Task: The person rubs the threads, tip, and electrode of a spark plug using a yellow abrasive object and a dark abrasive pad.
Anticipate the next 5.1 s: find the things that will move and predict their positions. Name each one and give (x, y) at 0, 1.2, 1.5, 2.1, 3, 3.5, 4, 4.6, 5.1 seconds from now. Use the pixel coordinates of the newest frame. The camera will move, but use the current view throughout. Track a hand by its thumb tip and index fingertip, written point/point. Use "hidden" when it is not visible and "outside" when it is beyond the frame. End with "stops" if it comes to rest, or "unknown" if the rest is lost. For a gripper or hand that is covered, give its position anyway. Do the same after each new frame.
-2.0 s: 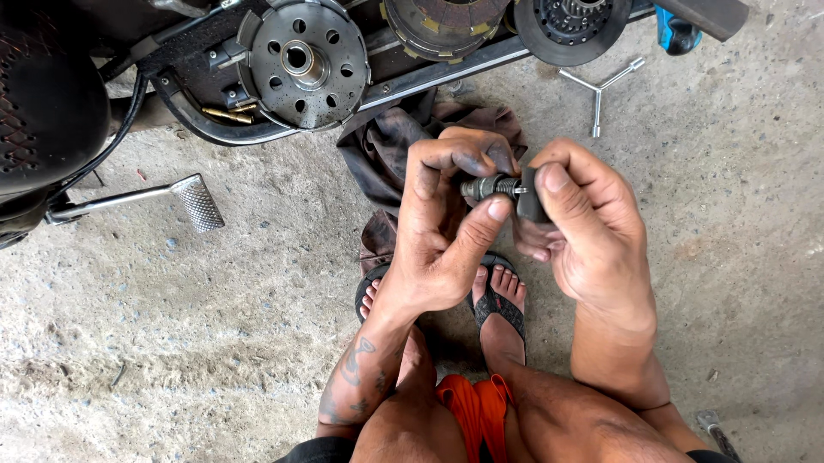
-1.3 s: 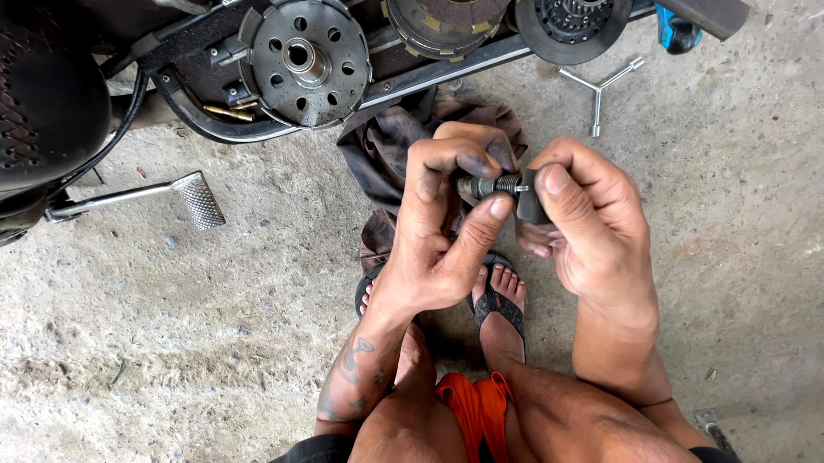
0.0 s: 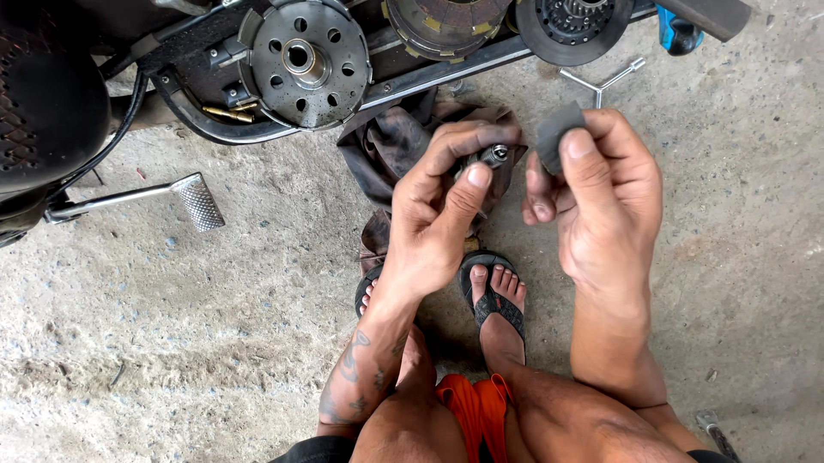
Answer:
spark plug: (487, 158) (476, 148) (470, 153) (481, 137) (492, 147) (461, 134) (506, 149) (497, 194) (494, 198)
dark abrasive pad with yellow backing: (556, 136) (494, 137) (514, 138) (495, 143) (520, 148) (497, 166) (525, 145) (571, 170) (562, 176)
left hand: (482, 167)/(507, 137) (478, 163)/(472, 113) (491, 168)/(480, 121) (477, 163)/(477, 108) (480, 162)/(488, 115) (446, 146)/(460, 102) (486, 170)/(504, 119) (483, 200)/(507, 180) (471, 189)/(498, 180)
right hand: (573, 133)/(556, 137) (500, 150)/(500, 125) (528, 148)/(530, 128) (499, 157)/(506, 136) (528, 158)/(537, 136) (509, 182)/(514, 164) (526, 153)/(537, 130) (597, 178)/(559, 160) (589, 182)/(551, 172)

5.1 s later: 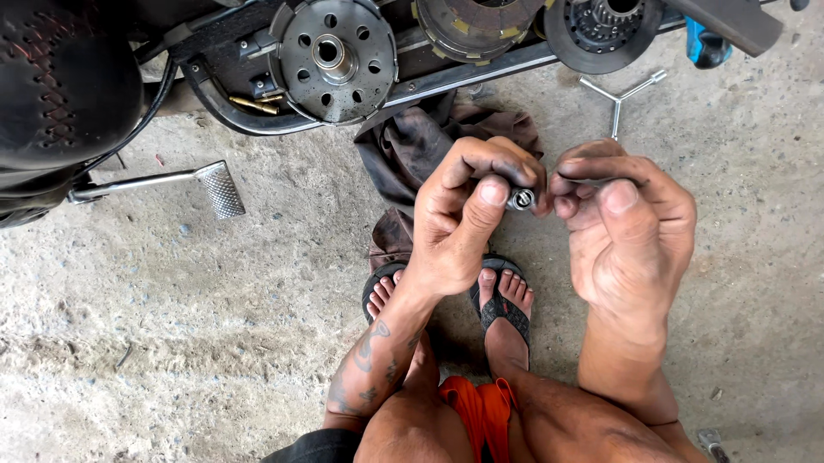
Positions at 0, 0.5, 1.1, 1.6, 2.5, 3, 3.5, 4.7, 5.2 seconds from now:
spark plug: (518, 198) (507, 175) (504, 172) (487, 179) (505, 190) (507, 190) (521, 196) (501, 181) (432, 168)
dark abrasive pad with yellow backing: (583, 180) (548, 170) (569, 174) (546, 171) (551, 212) (554, 200) (563, 199) (565, 166) hidden
dark brown rag: (409, 157) (409, 157) (409, 157) (409, 157) (409, 157) (409, 157) (409, 157) (409, 157) (451, 166)
left hand: (495, 188)/(522, 181) (492, 177)/(501, 152) (491, 178)/(512, 156) (523, 176)/(520, 179) (501, 205)/(505, 182) (508, 207)/(507, 184) (522, 213)/(520, 190) (501, 198)/(495, 177) (426, 156)/(427, 151)
right hand: (612, 187)/(572, 177) (572, 170)/(560, 150) (571, 175)/(606, 165) (542, 179)/(561, 169) (572, 179)/(558, 195) (551, 182)/(566, 181) (570, 177)/(598, 192) (585, 140)/(596, 150) (485, 172)/(492, 165)

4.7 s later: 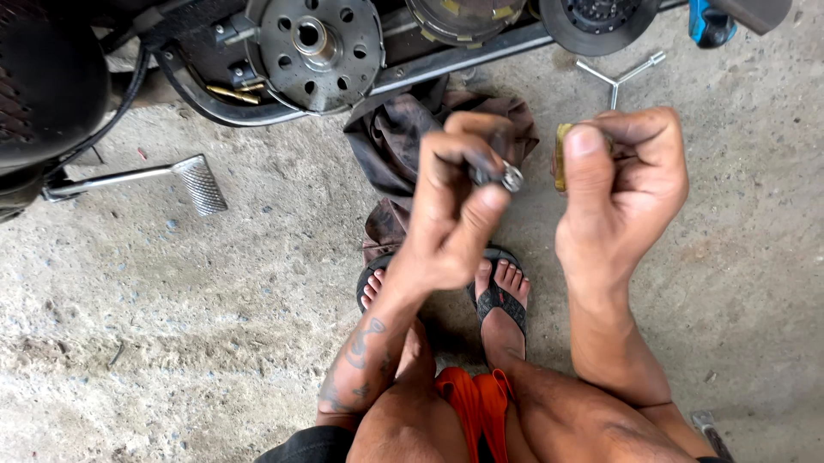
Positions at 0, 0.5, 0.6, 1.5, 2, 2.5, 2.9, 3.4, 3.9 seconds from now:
spark plug: (497, 175) (425, 158) (421, 157) (416, 134) stops
dark brown rag: (404, 148) (445, 155) (448, 156) (447, 155) (439, 159) (456, 158) stops
left hand: (497, 192)/(490, 169) (420, 145)/(421, 140) (427, 153)/(413, 142) (456, 163)/(477, 151) (458, 155)/(475, 151) (503, 184)/(504, 151) (531, 228)/(539, 201) (513, 196)/(523, 126) (475, 180)/(517, 179)
right hand: (586, 128)/(597, 139) (481, 161)/(488, 153) (494, 158)/(485, 132) (477, 185)/(470, 156) (476, 153)/(471, 162) (522, 120)/(522, 137) (557, 122)/(567, 105) (516, 167)/(484, 133) (572, 157)/(550, 160)

